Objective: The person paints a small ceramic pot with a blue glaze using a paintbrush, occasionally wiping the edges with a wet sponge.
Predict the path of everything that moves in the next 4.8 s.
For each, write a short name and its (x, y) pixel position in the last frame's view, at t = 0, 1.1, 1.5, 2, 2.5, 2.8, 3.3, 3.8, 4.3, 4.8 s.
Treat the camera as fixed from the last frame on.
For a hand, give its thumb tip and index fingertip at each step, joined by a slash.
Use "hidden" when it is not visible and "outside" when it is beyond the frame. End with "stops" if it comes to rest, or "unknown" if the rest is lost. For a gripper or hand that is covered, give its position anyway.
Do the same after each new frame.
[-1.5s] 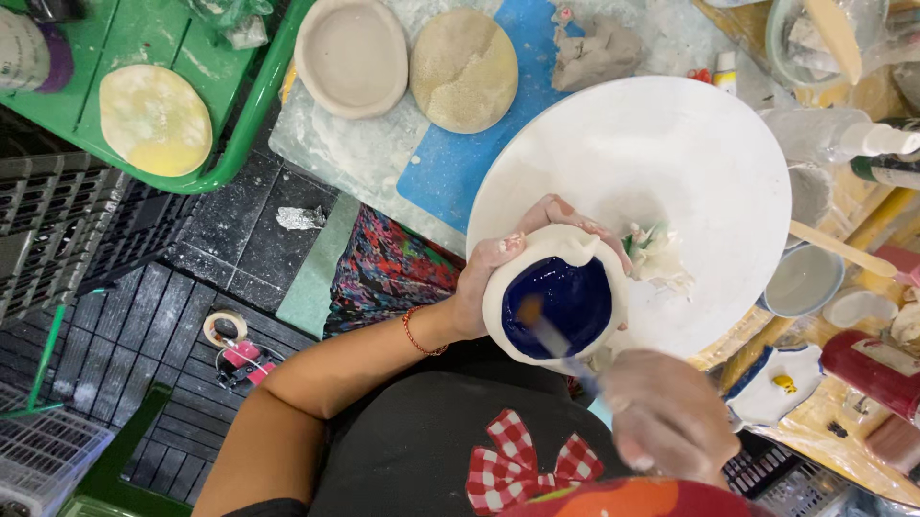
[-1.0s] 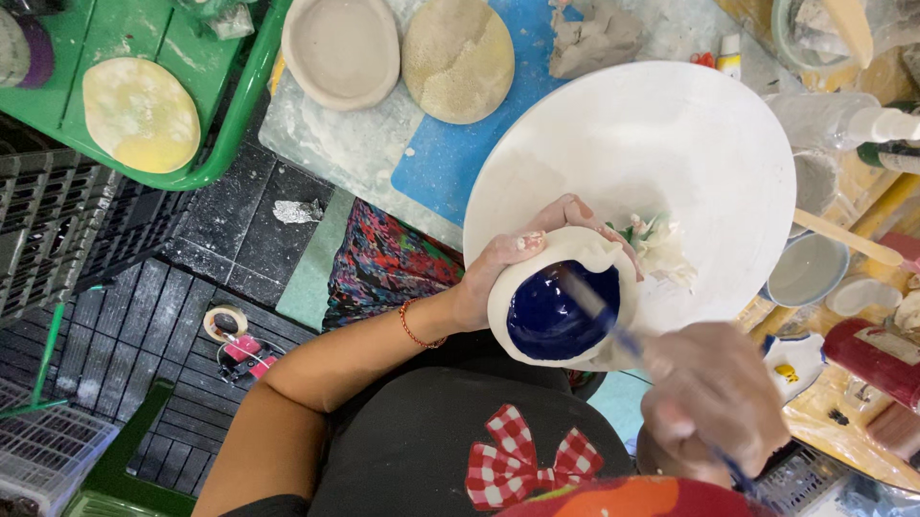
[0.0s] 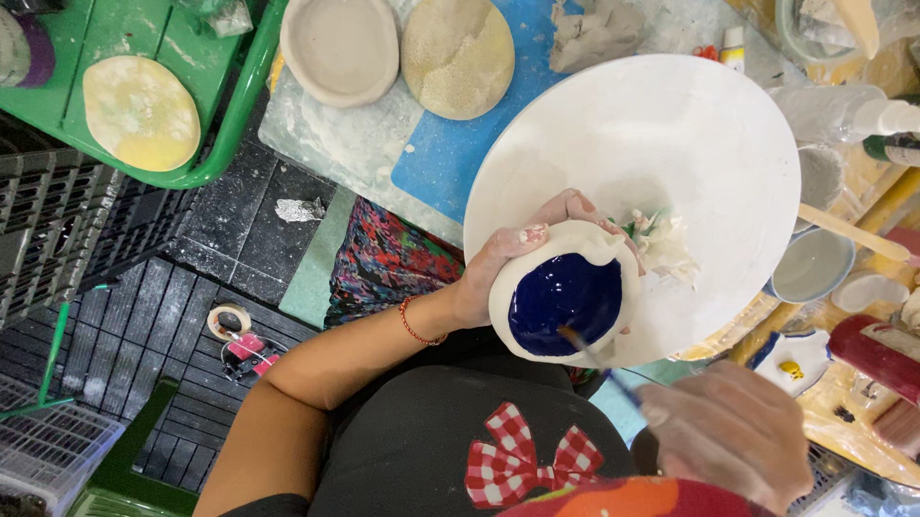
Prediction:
small white ceramic pot with blue interior: (563, 294) (567, 301) (570, 295) (577, 299) (570, 291) (566, 283) (560, 269) (554, 275) (552, 282) (563, 303)
blue-handled paintbrush: (634, 398) (591, 413) (601, 401) (673, 367) (709, 389) (634, 340) (663, 341) (654, 351) (683, 338) (708, 360)
left hand: (537, 234)/(581, 237) (540, 253)/(598, 249) (543, 254)/(598, 245) (550, 273)/(594, 250) (535, 265)/(580, 239) (524, 225)/(585, 211) (501, 193)/(581, 194) (508, 191)/(581, 197) (512, 196)/(587, 212) (544, 241)/(590, 249)
right hand: (654, 435)/(667, 392) (634, 430)/(625, 418) (632, 415)/(626, 388) (709, 416)/(721, 393) (719, 400)/(718, 365) (618, 408)/(644, 365) (647, 351)/(662, 333) (638, 320)/(632, 293) (660, 319)/(636, 295) (682, 365)/(641, 329)

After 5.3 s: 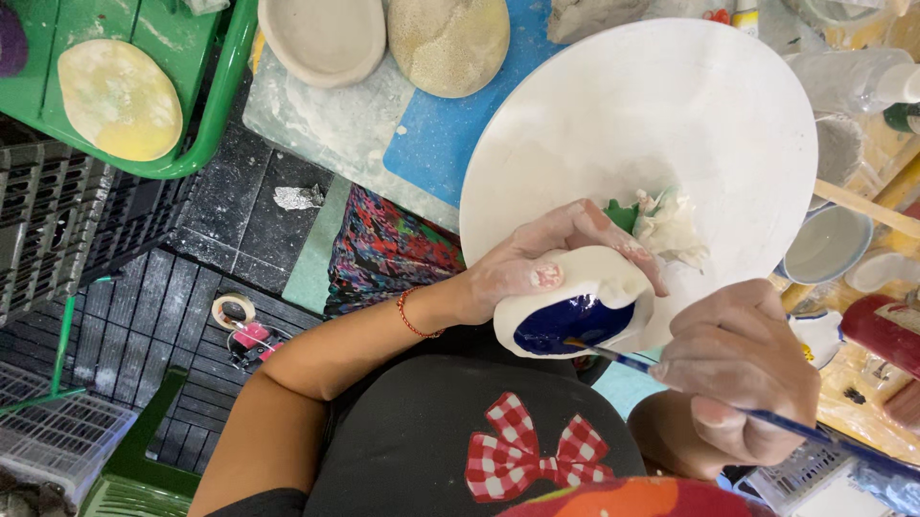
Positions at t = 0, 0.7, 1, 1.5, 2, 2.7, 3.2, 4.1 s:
small white ceramic pot with blue interior: (572, 304) (569, 295) (572, 294) (571, 294) (574, 294) (571, 279) (556, 283) (554, 279)
blue-handled paintbrush: (733, 402) (623, 392) (628, 390) (626, 396) (626, 397) (633, 393) (669, 389) (665, 398)
left hand: (553, 271)/(613, 264) (536, 294)/(592, 252) (541, 308)/(595, 258) (533, 311)/(590, 259) (536, 306)/(592, 250) (517, 239)/(594, 220) (526, 203)/(601, 238) (543, 181)/(609, 224)
right hand: (693, 412)/(671, 374) (644, 397)/(661, 395) (647, 400)/(655, 399) (654, 414)/(665, 402) (644, 434)/(652, 395) (657, 438)/(660, 397) (652, 384)/(653, 366) (637, 381)/(603, 357)

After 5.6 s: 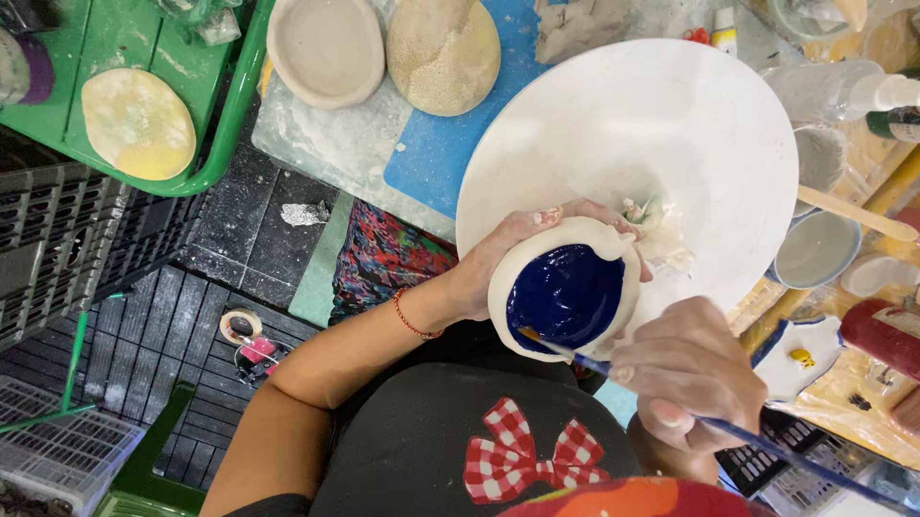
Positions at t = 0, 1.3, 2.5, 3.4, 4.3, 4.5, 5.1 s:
small white ceramic pot with blue interior: (563, 290) (567, 290) (541, 267) (562, 272) (571, 267) stops
blue-handled paintbrush: (690, 415) (602, 407) (758, 370) (708, 317) (639, 315) (644, 331) (689, 280)
crumpled white wipe with teal stain: (657, 237) (657, 237) (657, 237) (607, 267) (563, 320) (586, 324) (607, 262)
left hand: (548, 208)/(621, 237) (543, 226)/(610, 240) (509, 181)/(596, 206) (517, 203)/(598, 198) (529, 228)/(596, 200) (533, 224)/(602, 195) (549, 262)/(584, 199)
right hand: (680, 411)/(652, 375) (621, 445)/(627, 404) (786, 418)/(762, 375) (606, 284)/(665, 336) (557, 339)/(623, 346) (580, 346)/(635, 360) (607, 258)/(634, 307)

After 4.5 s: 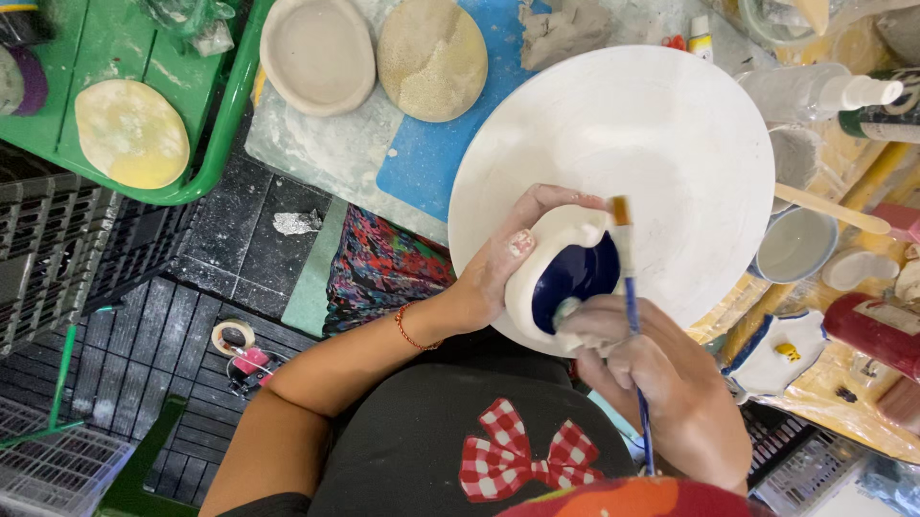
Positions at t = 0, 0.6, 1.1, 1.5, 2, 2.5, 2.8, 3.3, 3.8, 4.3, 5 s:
small white ceramic pot with blue interior: (565, 276) (565, 277) (564, 281) (562, 283) (559, 284) (555, 276) (558, 279) (560, 276) (561, 278) (567, 297) (554, 308)
blue-handled paintbrush: (634, 333) (676, 282) (642, 327) (727, 313) (739, 297) (681, 312) (723, 303) (642, 338) (621, 342) (613, 355) (751, 284)
crumpled white wipe with teal stain: (578, 327) (597, 265) (591, 323) (621, 321) (596, 280) (590, 279) (596, 275) (561, 322) (547, 328) (568, 348) (655, 266)
left hand: (524, 231)/(591, 202) (541, 268)/(573, 205) (543, 289)/(567, 223) (521, 266)/(564, 215) (519, 259)/(567, 213) (518, 245)/(568, 211) (520, 246)/(572, 210) (512, 230)/(572, 205) (527, 241)/(588, 214) (548, 259)/(604, 235) (532, 250)/(610, 265)
right hand: (573, 349)/(627, 362) (597, 263)/(624, 310) (586, 334)/(629, 353) (646, 327)/(698, 344) (609, 290)/(645, 350) (589, 295)/(639, 333) (602, 287)/(669, 322) (559, 336)/(606, 355) (546, 342)/(595, 359) (593, 400)/(592, 375) (664, 278)/(725, 300)

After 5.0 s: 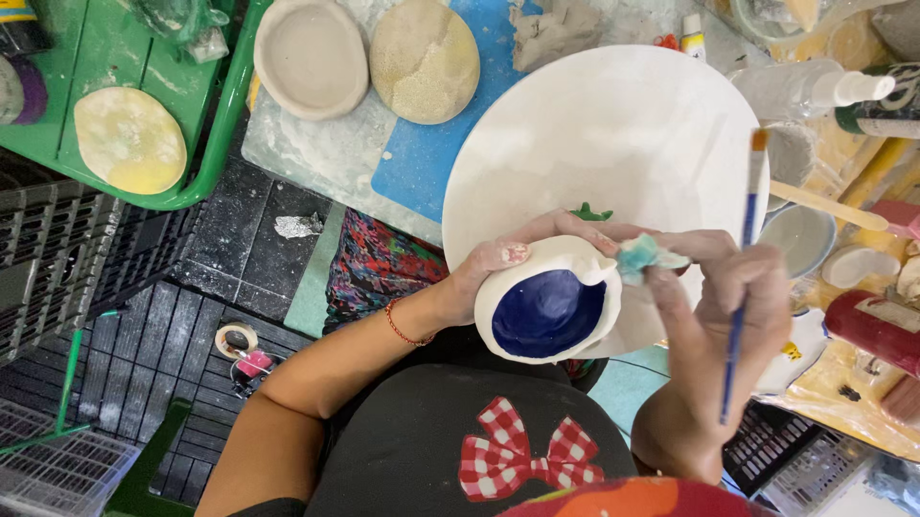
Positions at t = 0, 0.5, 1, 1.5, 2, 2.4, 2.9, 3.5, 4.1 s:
small white ceramic pot with blue interior: (548, 300) (543, 293) (542, 297) (545, 295) (547, 292) (537, 294) (547, 280) (546, 303) (544, 305)
blue-handled paintbrush: (742, 273) (780, 269) (757, 252) (810, 274) (869, 82) outside (764, 311) (592, 398) (616, 373)
crumpled white wipe with teal stain: (647, 257) (649, 249) (655, 234) (641, 219) (643, 220) (637, 219) (627, 187) (625, 203) (633, 213)
left hand: (524, 243)/(602, 257) (510, 226)/(610, 227) (513, 235)/(607, 242) (514, 233)/(610, 233) (516, 226)/(589, 228) (507, 219)/(622, 231) (503, 232)/(529, 260) (504, 246)/(590, 213) (507, 244)/(597, 224)
right hand: (657, 269)/(716, 289) (667, 272)/(720, 252) (666, 238)/(720, 232) (861, 345)/(808, 255) (820, 68)/(828, 66) outside (867, 341)/(830, 315) (609, 414)/(614, 402) (640, 418)/(635, 389)

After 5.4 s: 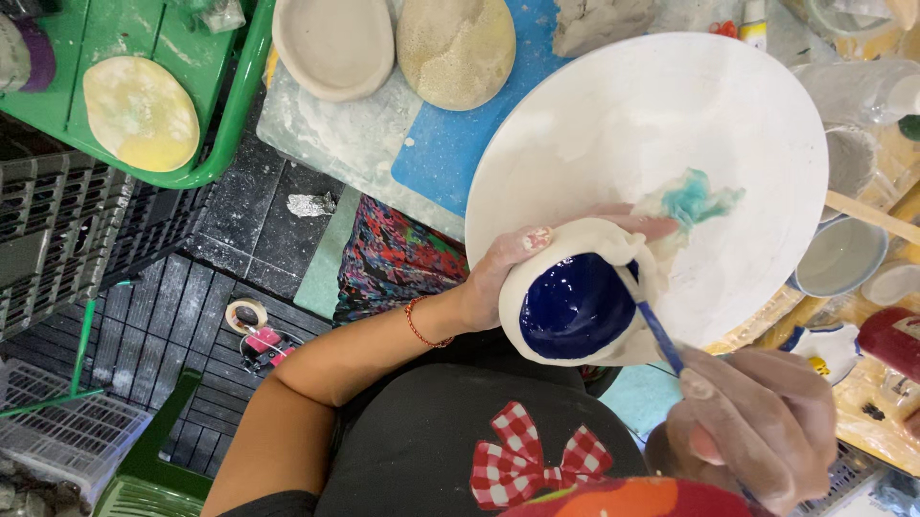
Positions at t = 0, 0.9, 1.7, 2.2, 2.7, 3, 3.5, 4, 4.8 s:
blue-handled paintbrush: (681, 371) (647, 412) (673, 377) (655, 398) (669, 401) (684, 397) (709, 390) (704, 416) (676, 424)
left hand: (548, 229)/(639, 220) (538, 233)/(634, 207) (541, 228)/(632, 221) (542, 226)/(633, 207) (547, 247)/(641, 236) (557, 269)/(639, 248) (573, 294)/(645, 249) (566, 311)/(642, 258) (524, 280)/(621, 264)
right hand: (678, 396)/(704, 386) (665, 411)/(674, 400) (671, 393)/(688, 386) (671, 405)/(686, 391) (664, 417)/(682, 408) (677, 407)/(700, 412) (720, 433)/(724, 393) (745, 463)/(726, 402) (677, 412)/(683, 394)

